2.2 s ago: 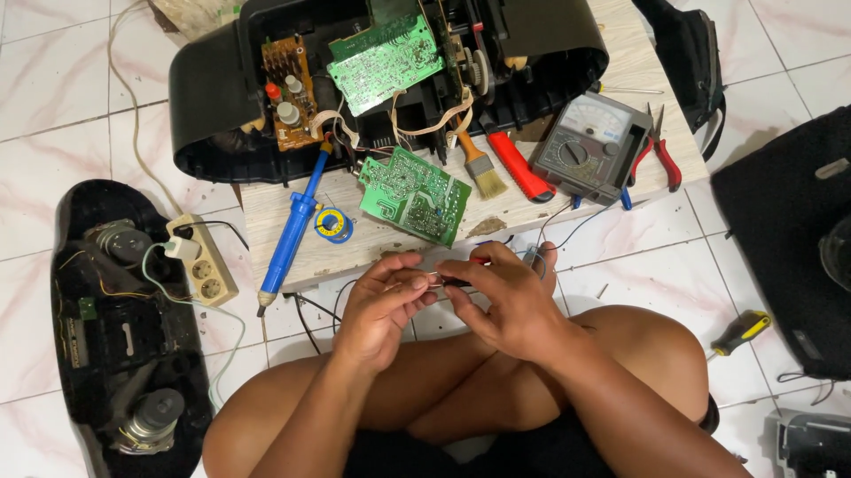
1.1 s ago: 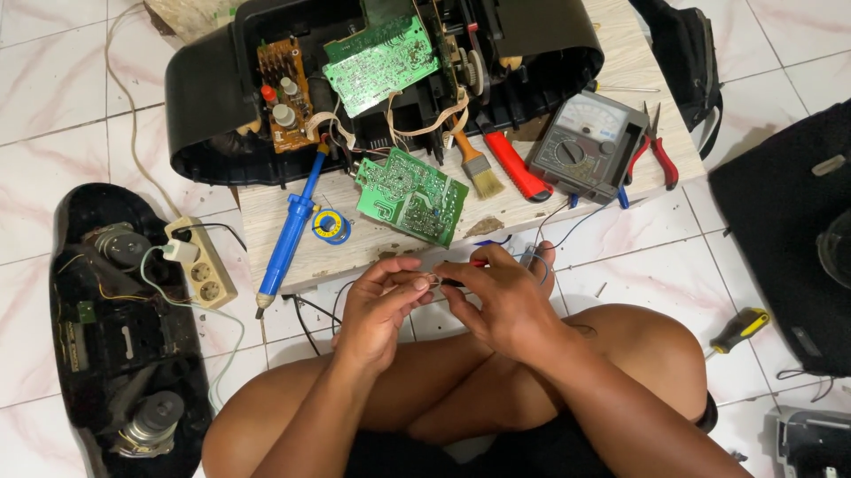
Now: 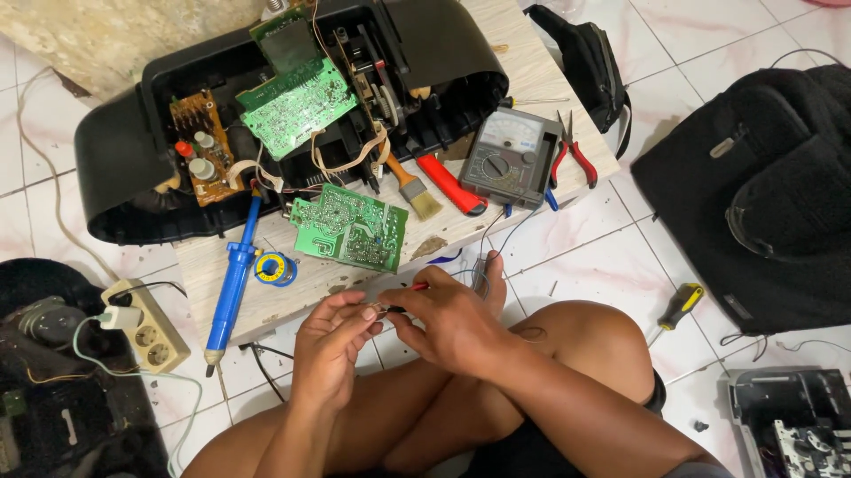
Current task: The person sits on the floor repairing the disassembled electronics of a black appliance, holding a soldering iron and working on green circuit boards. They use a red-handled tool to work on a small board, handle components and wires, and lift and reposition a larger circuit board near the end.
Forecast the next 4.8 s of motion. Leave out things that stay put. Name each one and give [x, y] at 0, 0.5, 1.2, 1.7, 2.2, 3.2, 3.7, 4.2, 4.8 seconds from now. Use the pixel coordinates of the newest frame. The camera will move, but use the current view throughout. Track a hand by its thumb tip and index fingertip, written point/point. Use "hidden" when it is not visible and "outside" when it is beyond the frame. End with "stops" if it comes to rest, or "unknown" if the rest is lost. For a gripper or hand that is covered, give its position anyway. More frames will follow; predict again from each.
red and black multimeter probes: [400, 304] [400, 303] [413, 292] [414, 292] [413, 292] [400, 299] stops

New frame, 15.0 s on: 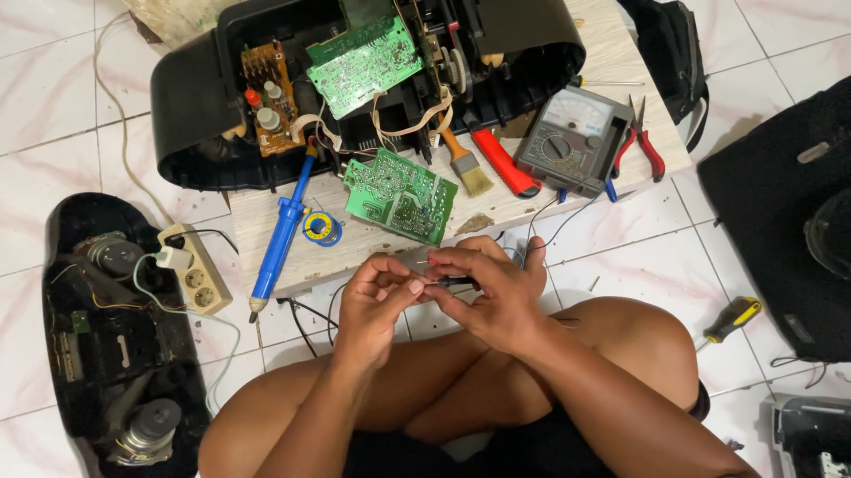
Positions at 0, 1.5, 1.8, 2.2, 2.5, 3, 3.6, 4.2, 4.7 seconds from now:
left hand: [420, 285]/[405, 273] [429, 295]/[413, 268] [424, 288]/[413, 264] [402, 278]/[396, 258] [403, 278]/[394, 260] [408, 278]/[396, 262] stops
right hand: [430, 294]/[434, 254] [449, 290]/[433, 261] [441, 288]/[434, 257] [442, 286]/[430, 262] [435, 293]/[429, 265] stops

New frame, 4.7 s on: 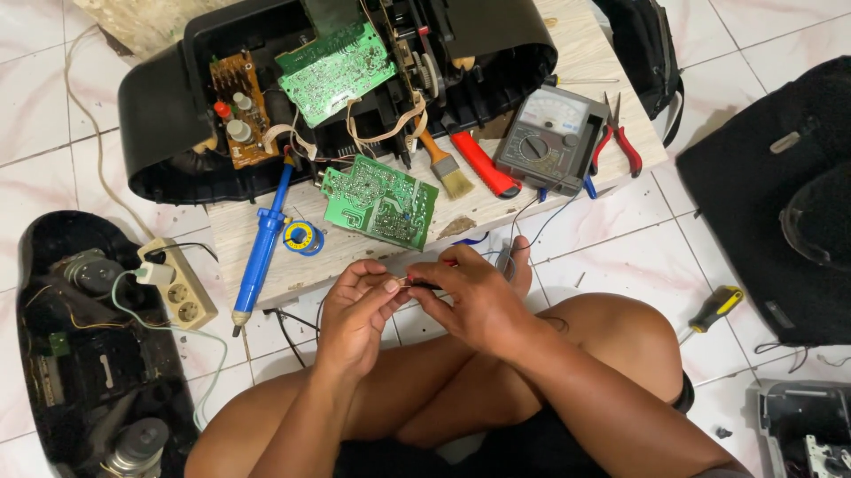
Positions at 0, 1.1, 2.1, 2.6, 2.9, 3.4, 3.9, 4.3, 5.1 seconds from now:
green circuit board with a protruding tab: [380, 202] [380, 202] [380, 202] [371, 218] [380, 224] [360, 208] [357, 234] [350, 226] [351, 221]
red and black multimeter probes: [425, 281] [429, 279] [469, 353] stops
tiny electronic component with metal legs: [402, 283] [372, 268] [360, 262] hidden hidden hidden hidden hidden hidden
left hand: [394, 283]/[380, 268] [364, 270]/[350, 258] [354, 263]/[342, 255] [375, 273]/[352, 238] [371, 257]/[356, 227] [317, 245]/[313, 211] [331, 260]/[339, 231] [324, 257]/[326, 223] [326, 254]/[332, 224]
right hand: [418, 296]/[415, 271] [414, 294]/[411, 269] [431, 303]/[432, 296] [430, 222]/[427, 185] [449, 237]/[436, 215] [442, 225]/[436, 207] [440, 271]/[434, 247] [445, 260]/[438, 233] [448, 257]/[439, 230]

